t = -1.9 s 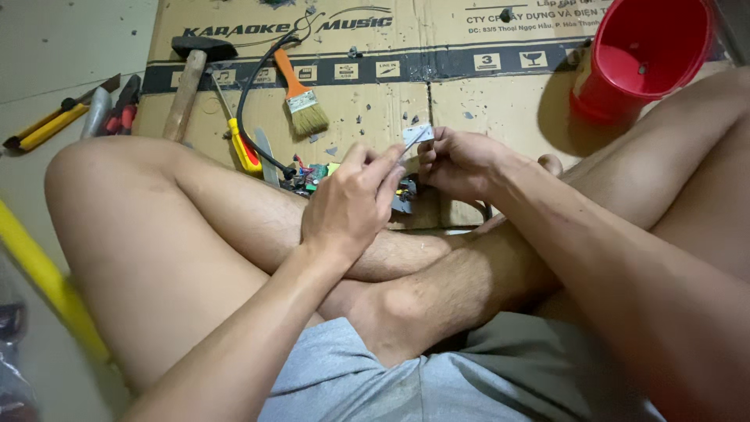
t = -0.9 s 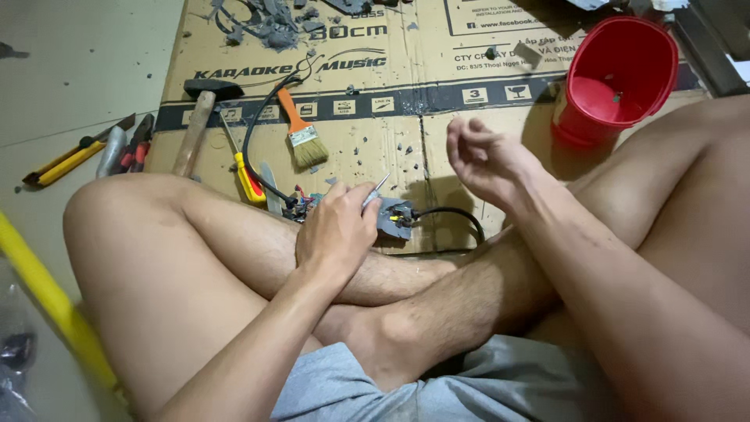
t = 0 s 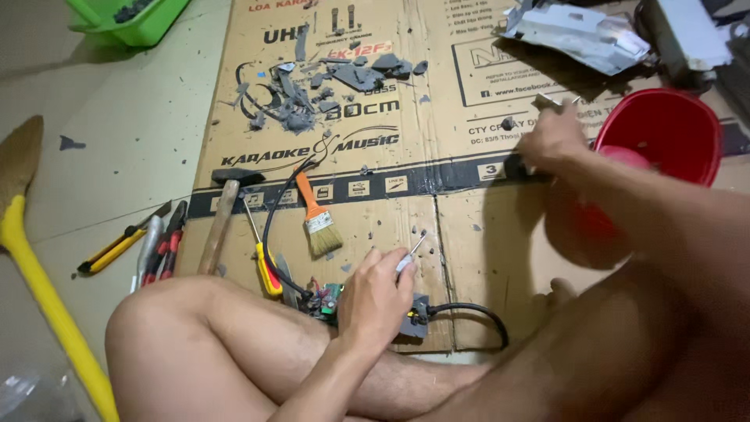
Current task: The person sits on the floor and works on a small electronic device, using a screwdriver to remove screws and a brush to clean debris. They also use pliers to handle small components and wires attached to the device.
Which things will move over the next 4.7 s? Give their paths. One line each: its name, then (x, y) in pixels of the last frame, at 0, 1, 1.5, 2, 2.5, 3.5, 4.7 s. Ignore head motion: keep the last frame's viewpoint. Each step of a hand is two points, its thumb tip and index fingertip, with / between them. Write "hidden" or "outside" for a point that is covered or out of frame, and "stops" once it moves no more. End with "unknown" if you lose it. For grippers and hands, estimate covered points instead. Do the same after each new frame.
small silver screwdriver: (409, 257) (398, 281) (374, 292) (362, 291) (382, 257) (431, 228) (426, 237)
grey potted circuit board with cables: (369, 308) (369, 308) (369, 308) (381, 273) (356, 262) stops
small bent metal plate: (551, 105) (665, 180) stops
opened silver metal casing: (577, 35) (577, 35) (577, 35) (577, 35) (577, 35) outside outside
left hand: (412, 266)/(409, 253) (399, 290)/(402, 279) (380, 299)/(375, 284) (369, 300)/(363, 281) (386, 262)/(381, 251) (428, 242)/(426, 249) (432, 245)/(426, 237)
right hand: (520, 149)/(540, 140) (574, 145)/(596, 146) (434, 281)/(448, 249) (424, 275)/(431, 250) (477, 133)/(469, 147) (659, 45)/(658, 20) (745, 69)/outside

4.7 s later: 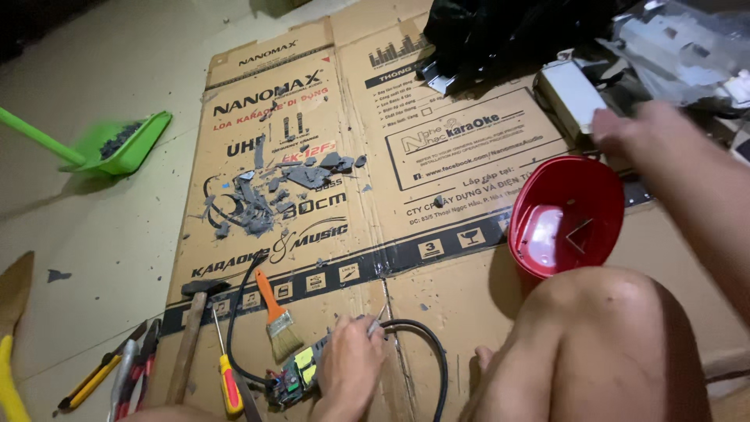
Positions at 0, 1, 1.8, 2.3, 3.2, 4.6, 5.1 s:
small silver screwdriver: (376, 324) (315, 409) hidden hidden (314, 404) hidden (360, 380)
grey potted circuit board with cables: (312, 363) (326, 354) (365, 356) (344, 366) (339, 362) (366, 349) (347, 352)
left hand: (381, 332)/(377, 323) outside/(322, 396) (333, 391)/(334, 388) outside/(343, 402) (316, 417)/(323, 390) (341, 390)/(346, 384) (359, 387)/(366, 390)
right hand: (605, 139)/(617, 134) (381, 352)/(348, 303) (383, 385)/(384, 334) (380, 385)/(387, 334) (362, 349)/(378, 328) (379, 371)/(396, 333) (385, 366)/(399, 330)

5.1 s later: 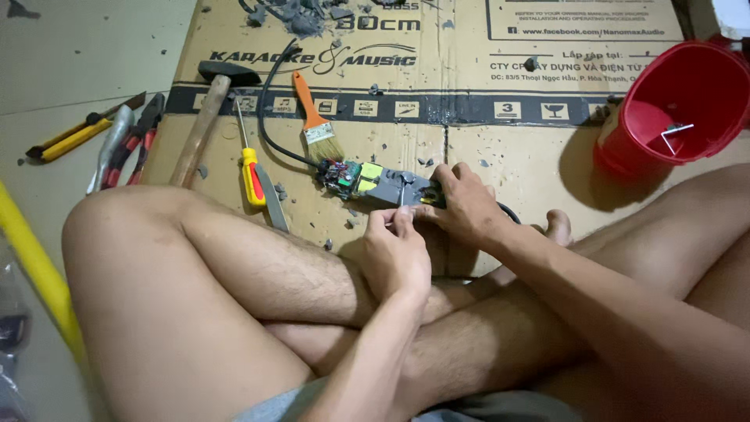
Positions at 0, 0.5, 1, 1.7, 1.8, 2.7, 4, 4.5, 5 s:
small silver screwdriver: (402, 204) hidden hidden hidden (371, 193) hidden (386, 199) (378, 199) (342, 202)
grey potted circuit board with cables: (382, 184) (383, 180) (412, 191) (381, 183) (383, 176) (382, 182) (382, 168) (384, 172) (379, 174)
left hand: (402, 209)/(404, 216) (397, 203)/(398, 212) (384, 208)/(390, 206) (401, 208)/(403, 211) (381, 200)/(387, 204) (365, 220)/(367, 214) (398, 221)/(384, 205) (389, 211)/(384, 200) (352, 211)/(351, 209)
right hand: (414, 210)/(435, 184) (414, 210)/(435, 182) (408, 211)/(434, 184) (413, 203)/(435, 179) (413, 192)/(433, 176) (401, 172)/(419, 176) (407, 208)/(433, 179) (405, 209)/(432, 180) (386, 211)/(412, 170)

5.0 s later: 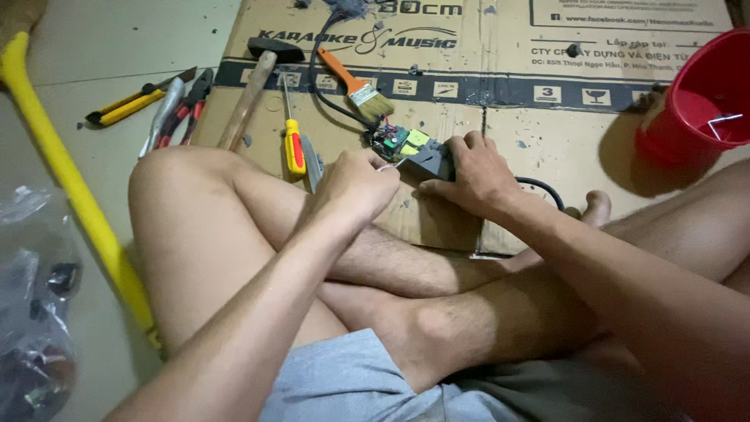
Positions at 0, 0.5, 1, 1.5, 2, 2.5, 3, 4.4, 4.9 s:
small silver screwdriver: (387, 168) (413, 165) (408, 175) (415, 167) (421, 170) (432, 180) (404, 181) hidden hidden
left hand: (397, 175)/(394, 177) (407, 173)/(413, 173) (416, 182)/(413, 180) (407, 178)/(417, 179) (426, 182)/(423, 182) (442, 186)/(433, 183) (407, 186)/(404, 185) (414, 177)/(421, 185) (433, 167)/(428, 179)
right hand: (422, 187)/(450, 150) (419, 184)/(453, 152) (419, 185)/(449, 154) (422, 189)/(450, 156) (434, 191)/(454, 155) (448, 183)/(457, 155) (429, 188)/(453, 152) (435, 193)/(468, 162) (443, 197)/(464, 166)

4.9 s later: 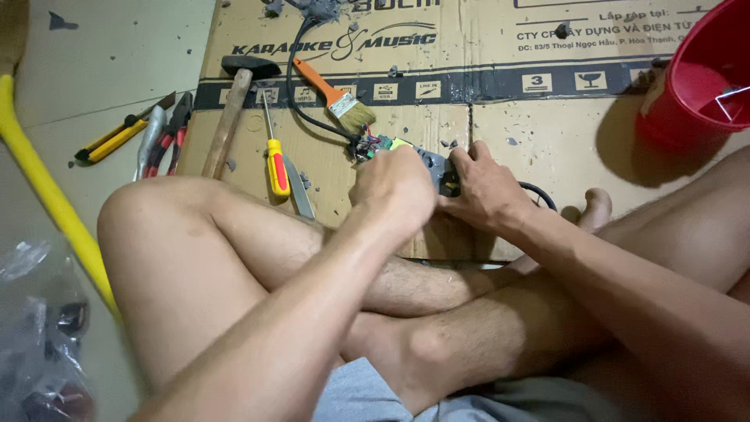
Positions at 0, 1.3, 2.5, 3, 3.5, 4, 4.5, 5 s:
small silver screwdriver: hidden (400, 189) hidden (416, 192) (408, 192) (374, 187) (372, 187) (384, 186)
grey potted circuit board with cables: (416, 161) (406, 162) (407, 158) (407, 162) (402, 160) (391, 161) (397, 175) (404, 162)
left hand: (414, 182)/(412, 192) (393, 198)/(401, 196) (395, 205)/(395, 199) (421, 211)/(408, 195) (416, 200)/(415, 196) (371, 189)/(375, 184) (371, 192)/(377, 188) (382, 197)/(390, 192)
right hand: (433, 203)/(453, 168) (425, 198)/(456, 165) (425, 197)/(456, 167) (431, 197)/(458, 166) (426, 193)/(432, 151) (407, 181)/(417, 156) (428, 152)/(429, 152) (419, 194)/(449, 160)

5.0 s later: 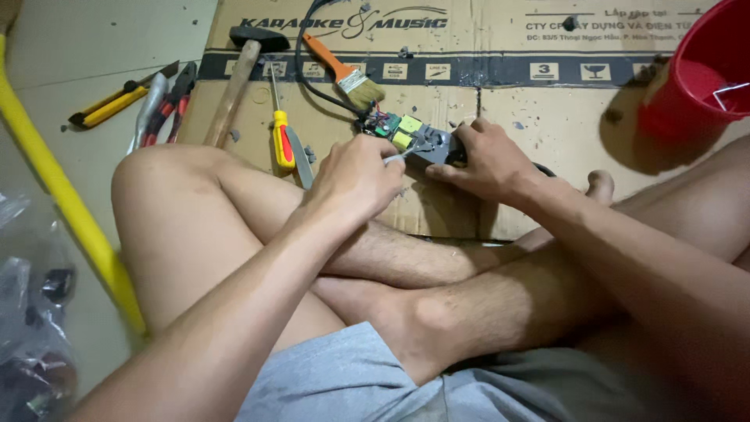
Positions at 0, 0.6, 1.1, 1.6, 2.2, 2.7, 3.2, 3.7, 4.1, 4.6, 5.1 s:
small silver screwdriver: (395, 157) (419, 161) (401, 168) (397, 170) (387, 171) hidden hidden hidden (416, 189) hidden hidden
grey potted circuit board with cables: (414, 138) (413, 135) (406, 136) (410, 143) (415, 141) (410, 161) (431, 171) (402, 157) (407, 160) (402, 156) (402, 157)
grey potting compound chunk: hidden hidden hidden (426, 132) (508, 71) stops
left hand: (393, 166)/(400, 165) (425, 184)/(413, 183) (407, 176)/(409, 178) (399, 189)/(403, 194) (387, 180)/(380, 172) (394, 171)/(394, 173) (404, 167)/(406, 173) (424, 186)/(417, 184) (422, 193)/(407, 186) (393, 177)/(388, 180) (388, 172)/(387, 176)
right hand: (426, 173)/(456, 142) (433, 170)/(458, 143) (417, 154)/(422, 128) (429, 130)/(435, 126) (436, 181)/(462, 146) (428, 200)/(449, 165) (425, 202)/(447, 166) (444, 190)/(452, 166) (429, 200)/(452, 165) (420, 190)/(448, 158) (422, 192)/(445, 161)

